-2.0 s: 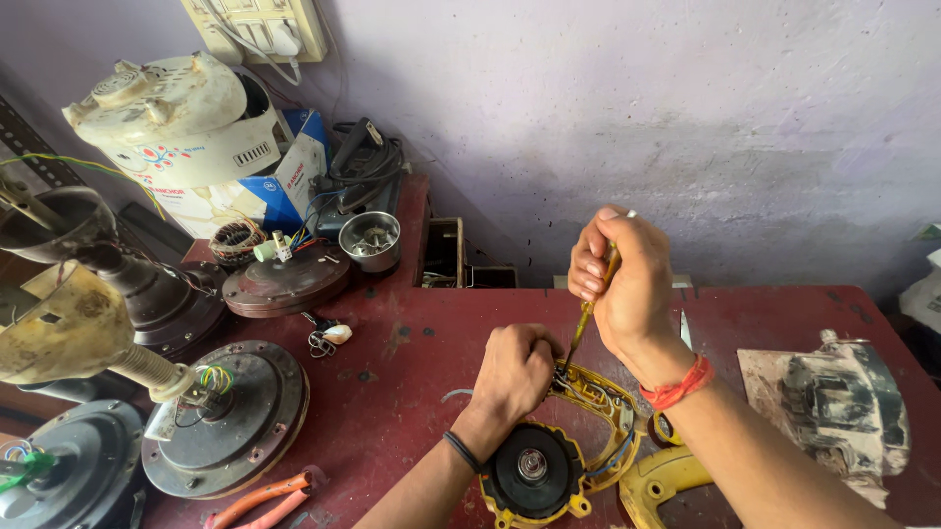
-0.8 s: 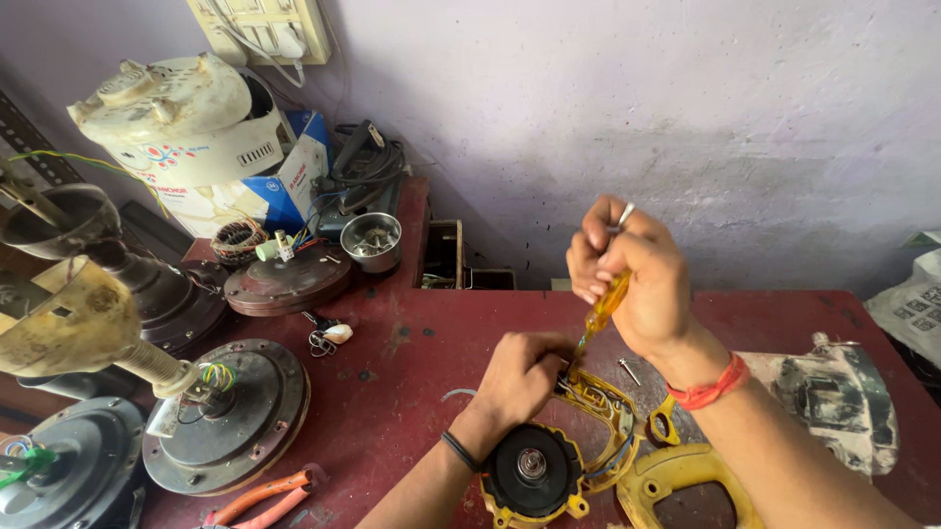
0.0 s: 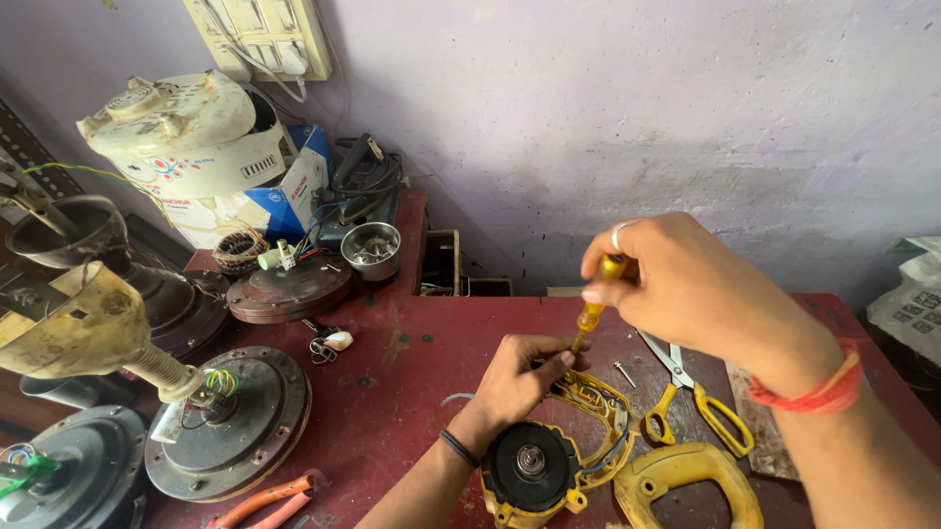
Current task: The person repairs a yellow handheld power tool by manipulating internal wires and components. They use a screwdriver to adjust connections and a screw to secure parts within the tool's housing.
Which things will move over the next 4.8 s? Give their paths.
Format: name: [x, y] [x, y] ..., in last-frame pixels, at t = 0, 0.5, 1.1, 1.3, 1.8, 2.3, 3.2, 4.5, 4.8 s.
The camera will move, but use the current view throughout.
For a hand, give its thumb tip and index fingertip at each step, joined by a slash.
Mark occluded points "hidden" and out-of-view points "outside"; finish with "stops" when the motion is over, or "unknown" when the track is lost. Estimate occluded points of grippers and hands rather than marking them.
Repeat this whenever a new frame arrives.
yellow-handled screwdriver: [594, 303] [592, 301] [593, 297] [588, 298] [592, 294] [585, 295] [515, 263] [537, 262] [537, 263]
left hand: [570, 355]/[586, 349] [572, 355]/[582, 347] [571, 352]/[582, 345] [572, 352]/[583, 347] [571, 352]/[580, 344] [574, 352]/[576, 351] [532, 315]/[537, 324] stops
right hand: [580, 285]/[589, 276] [600, 286]/[575, 274] [594, 277]/[584, 250] [595, 283]/[575, 254] [611, 274]/[592, 256] [591, 278]/[581, 256] [567, 369]/[571, 367] [557, 385]/[567, 375] [555, 376]/[573, 372]

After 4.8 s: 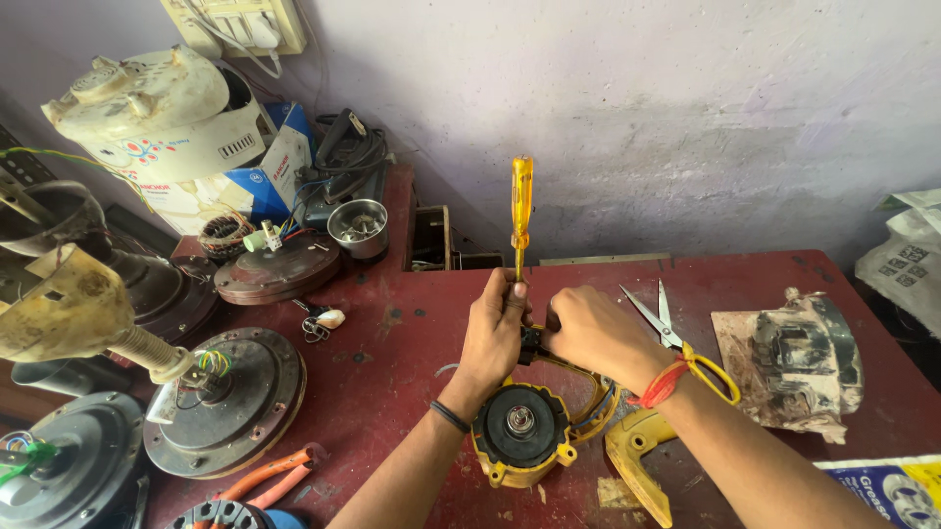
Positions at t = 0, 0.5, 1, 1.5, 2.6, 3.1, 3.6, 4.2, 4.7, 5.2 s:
yellow-handled screwdriver: [520, 226] [522, 226] [524, 227] [531, 232] [567, 246] [571, 248] [584, 250] [542, 239] [514, 229] [430, 226]
small short screw: hidden hidden hidden [552, 307] hidden hidden hidden hidden hidden [521, 311]
left hand: [523, 281]/[526, 290] [524, 283]/[527, 291] [524, 285]/[525, 293] [532, 288]/[535, 291] [553, 308]/[562, 299] [552, 310]/[562, 296] [558, 314]/[562, 304] [544, 302]/[550, 297] [528, 292]/[534, 286] [465, 284]/[476, 279]
right hand: [543, 337]/[561, 333] [542, 344]/[563, 334] [540, 339]/[561, 332] [557, 322]/[556, 309] [553, 251]/[560, 234] [560, 256]/[558, 240] [565, 259]/[564, 197] [573, 284]/[568, 263] [552, 337]/[548, 328] [575, 312]/[572, 305]

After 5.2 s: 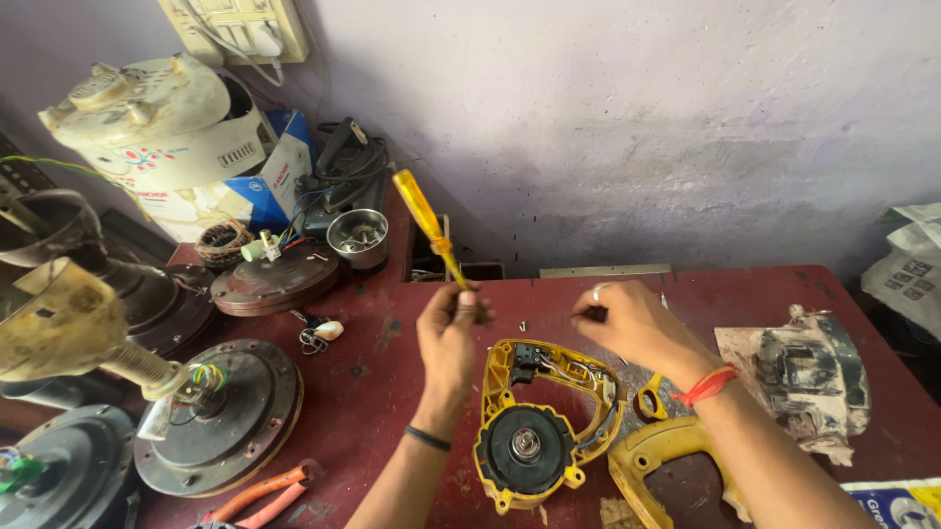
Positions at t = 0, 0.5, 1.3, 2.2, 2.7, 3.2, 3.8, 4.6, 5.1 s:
yellow-handled screwdriver: [435, 235] [484, 295] [486, 307] [476, 314] [479, 317] [488, 328] [483, 334] stops
left hand: [470, 294]/[480, 290] [448, 343]/[450, 346] [452, 348]/[452, 351] [446, 348]/[443, 351] [447, 350]/[440, 351] [446, 359]/[441, 352] [587, 388]/[588, 367] [604, 359]/[596, 361] [610, 359]/[600, 363]
right hand: [581, 325]/[578, 318] [593, 342]/[591, 341] [567, 363]/[554, 351] [608, 379]/[605, 374] [628, 376]/[626, 372] [626, 370]/[620, 362] [637, 404]/[636, 371] [640, 407]/[634, 395] [639, 398]/[644, 389]

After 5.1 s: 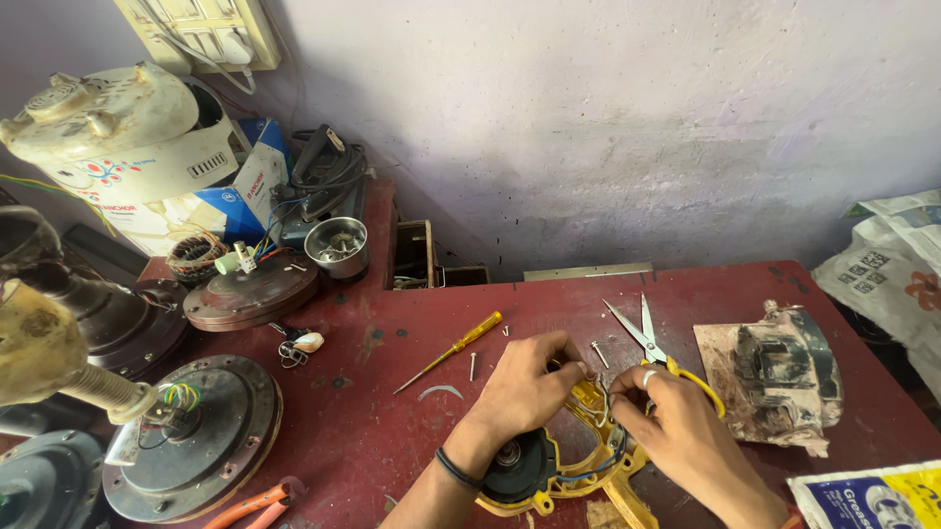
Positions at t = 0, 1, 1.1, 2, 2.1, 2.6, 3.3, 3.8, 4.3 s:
yellow-handled screwdriver: [459, 347] [459, 347] [459, 347] [459, 347] [459, 347] [459, 347] [459, 347] [412, 354] [414, 244]
left hand: [584, 366]/[574, 370] [602, 388]/[598, 382] [603, 385]/[597, 381] [596, 392]/[597, 384] [600, 383]/[596, 382] [596, 385]/[593, 380] [588, 397]/[588, 390] [590, 398]/[592, 378] [589, 393]/[591, 388]
right hand: [615, 403]/[619, 393] [610, 398]/[609, 367] [601, 399]/[596, 360] [599, 370]/[597, 371] [599, 365]/[597, 368] [600, 363]/[596, 362] [454, 358]/[448, 343] [437, 372]/[431, 359] [415, 211]/[413, 154]

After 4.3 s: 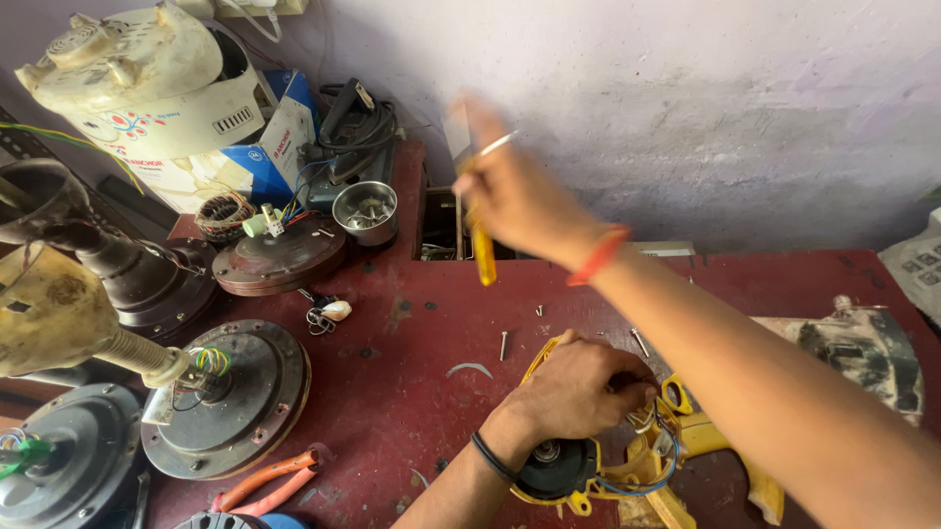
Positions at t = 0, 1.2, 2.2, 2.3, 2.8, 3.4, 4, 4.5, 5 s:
yellow-handled screwdriver: [481, 235] [938, 394] [911, 403] [905, 394] [901, 409] [890, 395] [886, 390] [900, 407] [907, 431]
left hand: [646, 397]/[647, 390] [638, 358]/[635, 356] [635, 362]/[634, 360] [635, 362]/[634, 358] [632, 365]/[634, 361] [631, 365]/[635, 359] [632, 363]/[633, 359] [632, 359]/[632, 353] [631, 357]/[627, 347]
right hand: [463, 186]/[463, 121] [700, 348]/[687, 346] [666, 357]/[675, 353] [666, 358]/[674, 354] [664, 358]/[675, 356] [660, 358]/[669, 354] [658, 356]/[666, 350] [666, 355]/[668, 344] [668, 354]/[674, 343]

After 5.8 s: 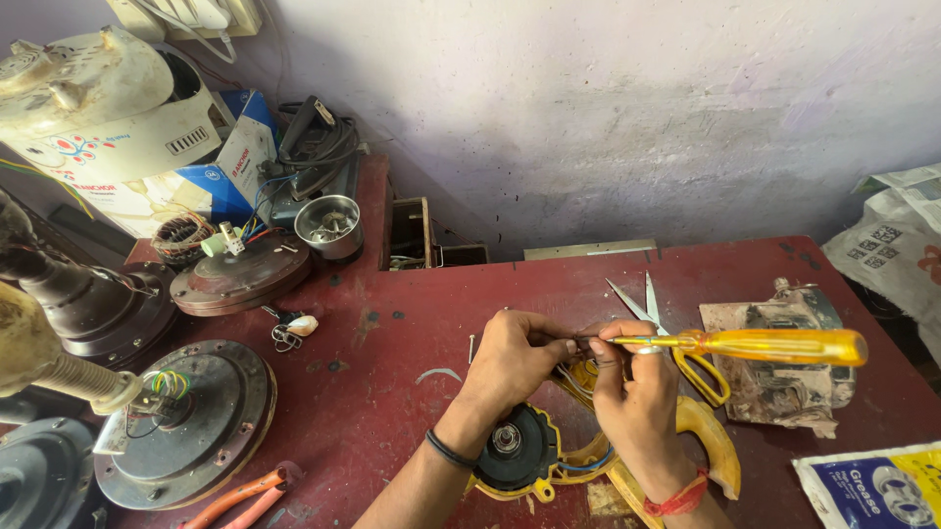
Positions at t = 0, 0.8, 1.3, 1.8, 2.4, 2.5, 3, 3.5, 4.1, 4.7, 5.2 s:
yellow-handled screwdriver: [732, 344] [723, 334] [719, 333] [725, 342] [728, 349] [723, 344] [726, 347] [729, 321] [729, 328] [730, 343] [730, 341]
right hand: [599, 343]/[608, 335] [594, 342]/[603, 334] [592, 346]/[601, 337] [594, 344]/[602, 337] [593, 346]/[604, 341] [591, 349]/[602, 342] [591, 347]/[604, 340] [588, 341]/[588, 340] stops

